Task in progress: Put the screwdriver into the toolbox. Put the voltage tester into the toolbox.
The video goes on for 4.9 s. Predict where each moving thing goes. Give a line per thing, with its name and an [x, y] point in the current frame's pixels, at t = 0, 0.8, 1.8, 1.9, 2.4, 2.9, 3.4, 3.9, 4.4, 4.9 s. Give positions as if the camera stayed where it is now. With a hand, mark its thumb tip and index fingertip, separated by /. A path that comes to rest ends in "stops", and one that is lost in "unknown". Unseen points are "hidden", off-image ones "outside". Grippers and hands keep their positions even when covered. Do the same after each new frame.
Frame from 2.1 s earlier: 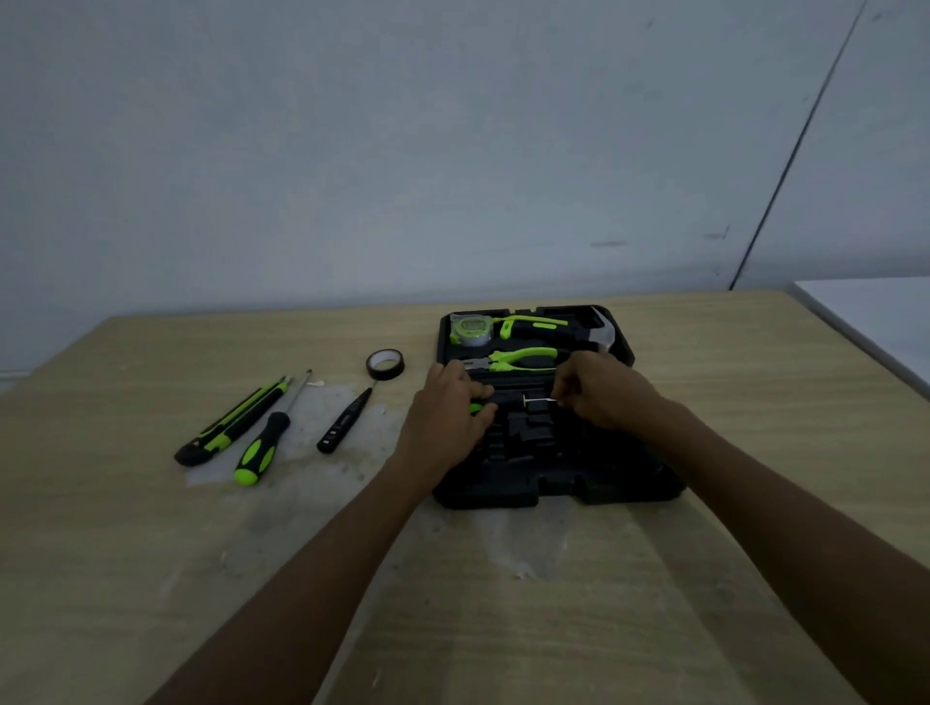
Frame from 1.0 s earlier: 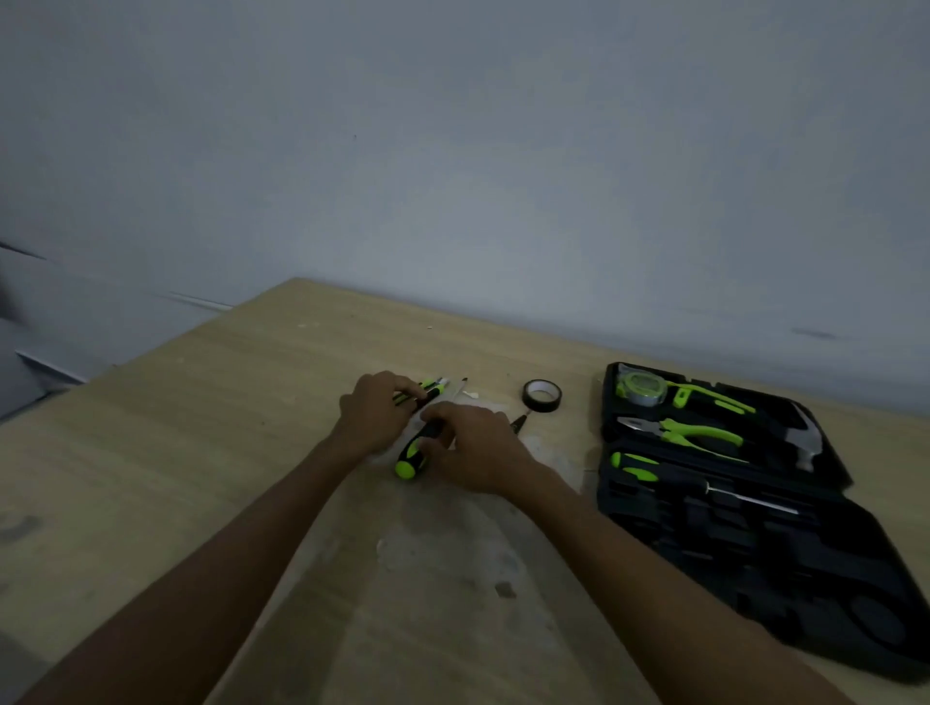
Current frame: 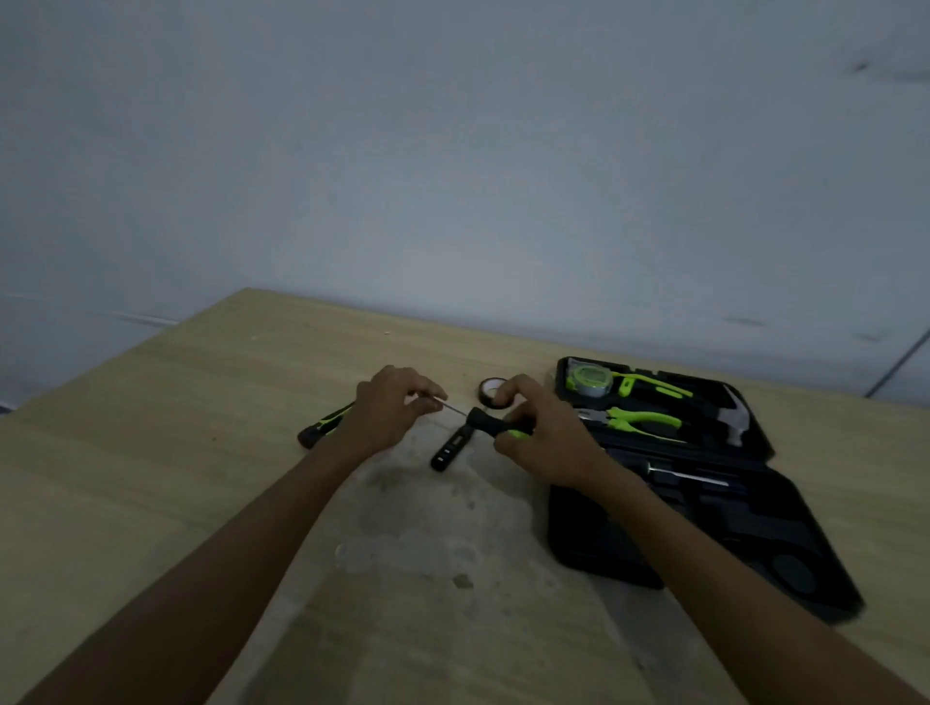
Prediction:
green and black screwdriver: [481, 420] [696, 456] [695, 491] [696, 491] [693, 489] [692, 491] [690, 491] [692, 490] [682, 487] [704, 492]
left hand: [438, 402]/[443, 400] [600, 438]/[606, 429] [629, 476]/[630, 470] [630, 476]/[628, 472] [641, 468]/[640, 468] [642, 471]/[638, 470] [643, 475]/[638, 474] [642, 473]/[638, 468] [575, 458]/[580, 448] [474, 451]/[439, 428]
right hand: [493, 437]/[496, 408] [762, 476]/[738, 458] [761, 501]/[736, 489] [758, 500]/[736, 489] [727, 485]/[718, 483] [716, 495]/[718, 492] [713, 492]/[713, 488] [720, 485]/[718, 496] [697, 472]/[684, 466] [505, 434]/[495, 399]

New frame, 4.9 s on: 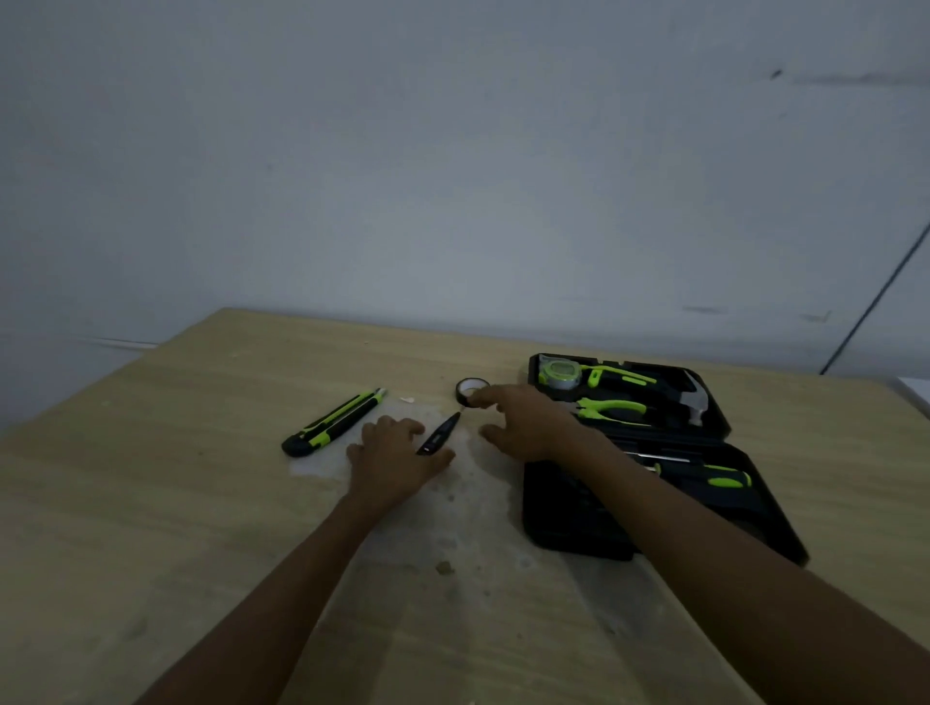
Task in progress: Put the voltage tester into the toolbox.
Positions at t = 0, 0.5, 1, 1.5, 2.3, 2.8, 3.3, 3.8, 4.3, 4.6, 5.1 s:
black voltage tester pen: [437, 436] [437, 431] [473, 409] [582, 450] [584, 470] stops
left hand: [453, 447]/[420, 428] [421, 433]/[426, 424] [456, 420]/[455, 401] [564, 454]/[566, 432] [554, 458]/[560, 447] [548, 458]/[555, 450] [543, 454]/[553, 448] [544, 464]/[553, 456] [539, 461]/[548, 462] [535, 462]/[547, 452] [524, 462]/[528, 441]
right hand: [482, 428]/[471, 396] [446, 433]/[440, 427] [486, 412]/[483, 401] [601, 459]/[601, 446] [600, 478]/[597, 464] [595, 479]/[592, 463] [594, 477]/[589, 460] [591, 484]/[593, 465] [593, 485]/[596, 466] [596, 482]/[607, 459] [589, 476]/[606, 453]

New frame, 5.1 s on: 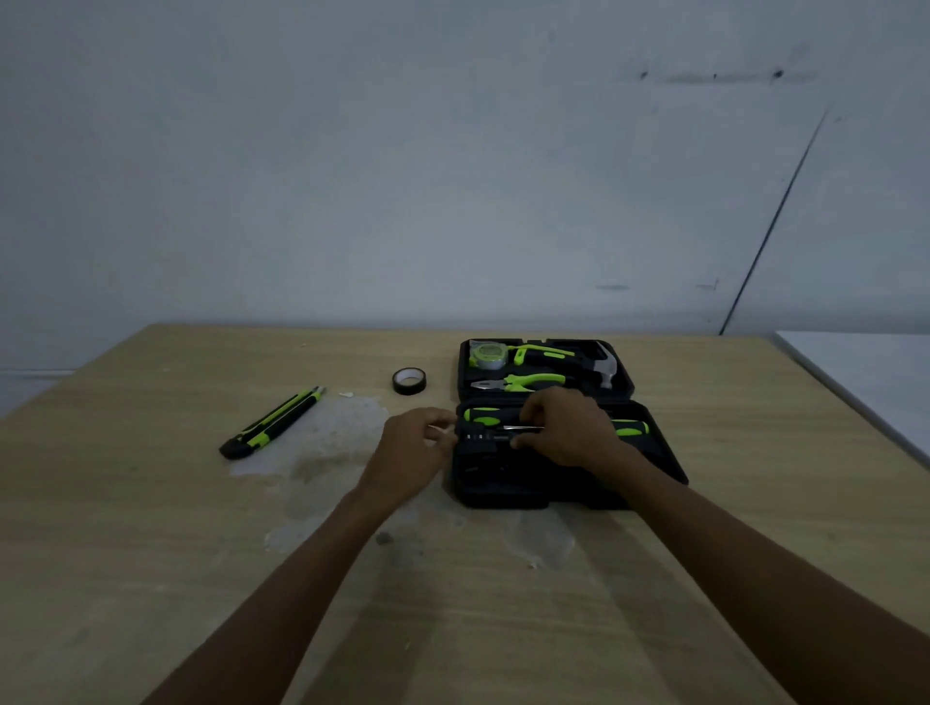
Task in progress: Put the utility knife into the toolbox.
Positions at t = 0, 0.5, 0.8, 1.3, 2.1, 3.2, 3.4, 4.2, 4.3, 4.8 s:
green and black utility knife: [272, 424] [279, 410] [274, 418] [330, 394] [499, 415] [533, 467] stops
left hand: [449, 435]/[452, 416] [303, 411]/[278, 396] [292, 424]/[274, 419] [349, 406]/[332, 385] [481, 437]/[479, 400] [498, 471]/[503, 438] [498, 472]/[490, 452] [504, 476]/[507, 444] [501, 478]/[505, 448] [488, 466]/[481, 469]
right hand: [507, 440]/[522, 420] [420, 401]/[430, 389] [383, 407]/[390, 395] [357, 385]/[364, 413] [538, 398]/[538, 399] [576, 454]/[566, 444] [580, 465]/[566, 446] [577, 463]/[568, 453] [577, 465]/[569, 453] [586, 459]/[572, 434]

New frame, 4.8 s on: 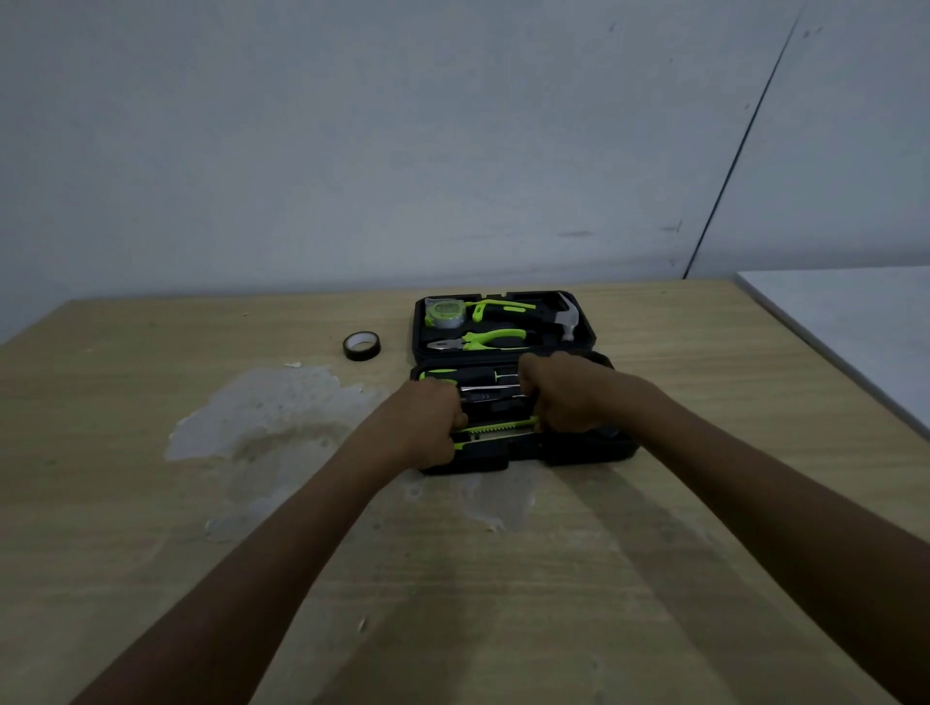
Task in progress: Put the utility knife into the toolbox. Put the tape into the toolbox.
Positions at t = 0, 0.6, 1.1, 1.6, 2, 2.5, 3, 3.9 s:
green and black utility knife: [490, 433] [492, 433] [486, 430] [478, 430] [462, 429] stops
roll of black tape: [362, 345] [362, 345] [362, 345] [362, 345] [362, 345] [360, 342] [366, 339] [565, 368]
left hand: [443, 431]/[433, 436] [455, 430]/[448, 429] [427, 429]/[452, 410] [434, 427]/[445, 392] [354, 370]/[355, 354] [347, 342]/[342, 327] [348, 348]/[347, 328] [553, 390]/[551, 352]
right hand: [545, 417]/[530, 392] [555, 417]/[536, 403] [543, 418]/[531, 401] [511, 418]/[506, 392] [396, 349]/[407, 305] [351, 355]/[369, 337] [353, 354]/[372, 334] [566, 401]/[563, 348]

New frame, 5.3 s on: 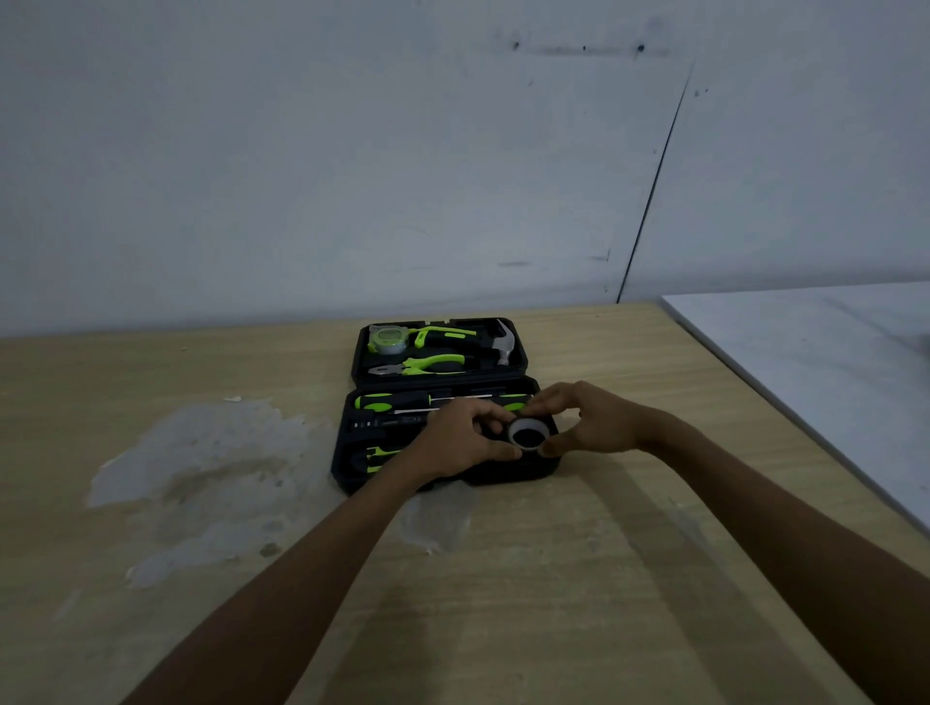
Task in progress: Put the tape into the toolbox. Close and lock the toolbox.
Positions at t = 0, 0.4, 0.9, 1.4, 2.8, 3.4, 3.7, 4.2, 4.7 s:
roll of black tape: [529, 433] [528, 437] [526, 439] [525, 439] [510, 440] stops
left hand: [523, 455]/[519, 420] [518, 446]/[517, 414] [515, 443]/[519, 418] [519, 444]/[523, 424] [422, 376]/[431, 372] [377, 321]/[358, 345] [382, 317]/[355, 334] [381, 317]/[366, 333] [421, 316]/[381, 326]
right hand: [544, 444]/[523, 417] [537, 454]/[529, 415] [539, 444]/[523, 423] [532, 442]/[522, 428] [524, 375]/[519, 376] [482, 338]/[504, 340] [488, 335]/[494, 345] stops

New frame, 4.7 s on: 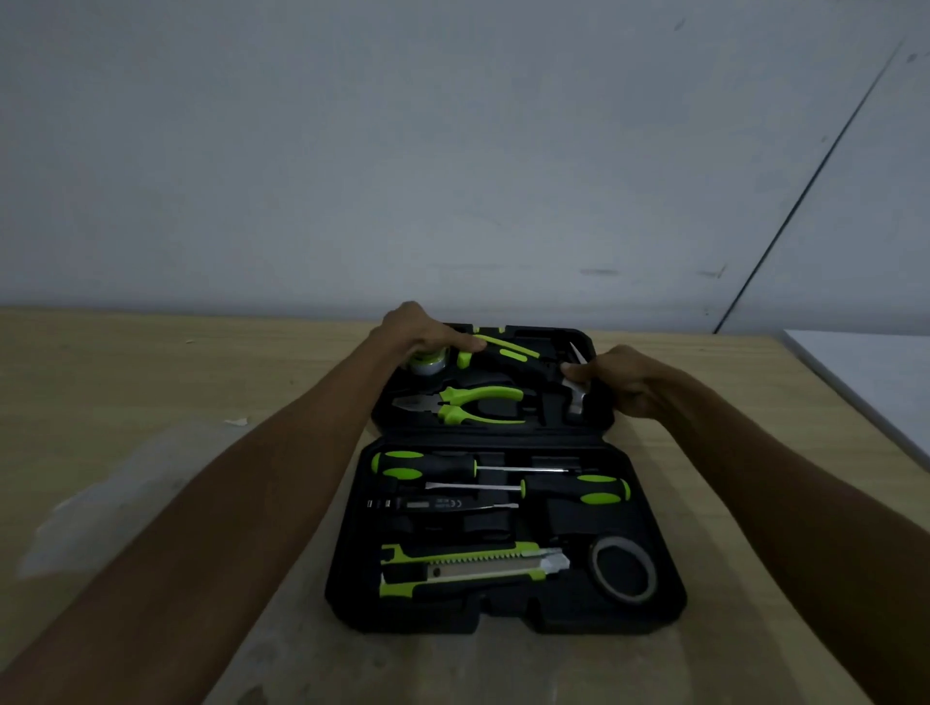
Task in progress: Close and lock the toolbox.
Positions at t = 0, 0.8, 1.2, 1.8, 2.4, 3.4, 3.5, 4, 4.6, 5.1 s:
black plastic toolbox with green latch: [501, 468] [501, 445] [509, 465] [505, 502] [505, 512] [505, 483] stops
left hand: [486, 337]/[430, 341] [496, 309]/[428, 277] [513, 394]/[463, 324] [476, 588]/[473, 487] [531, 640]/[529, 484] [508, 623]/[520, 463] [502, 611]/[520, 461] [480, 557]/[515, 458] [526, 612]/[516, 461] [519, 585]/[512, 456]
right hand: [561, 374]/[567, 381] [581, 345]/[580, 330] [623, 396]/[622, 327] [647, 527]/[632, 481] [658, 611]/[618, 493] [513, 613]/[540, 457] [509, 608]/[539, 457] [518, 552]/[534, 449] [526, 561]/[557, 479] [517, 589]/[541, 452]

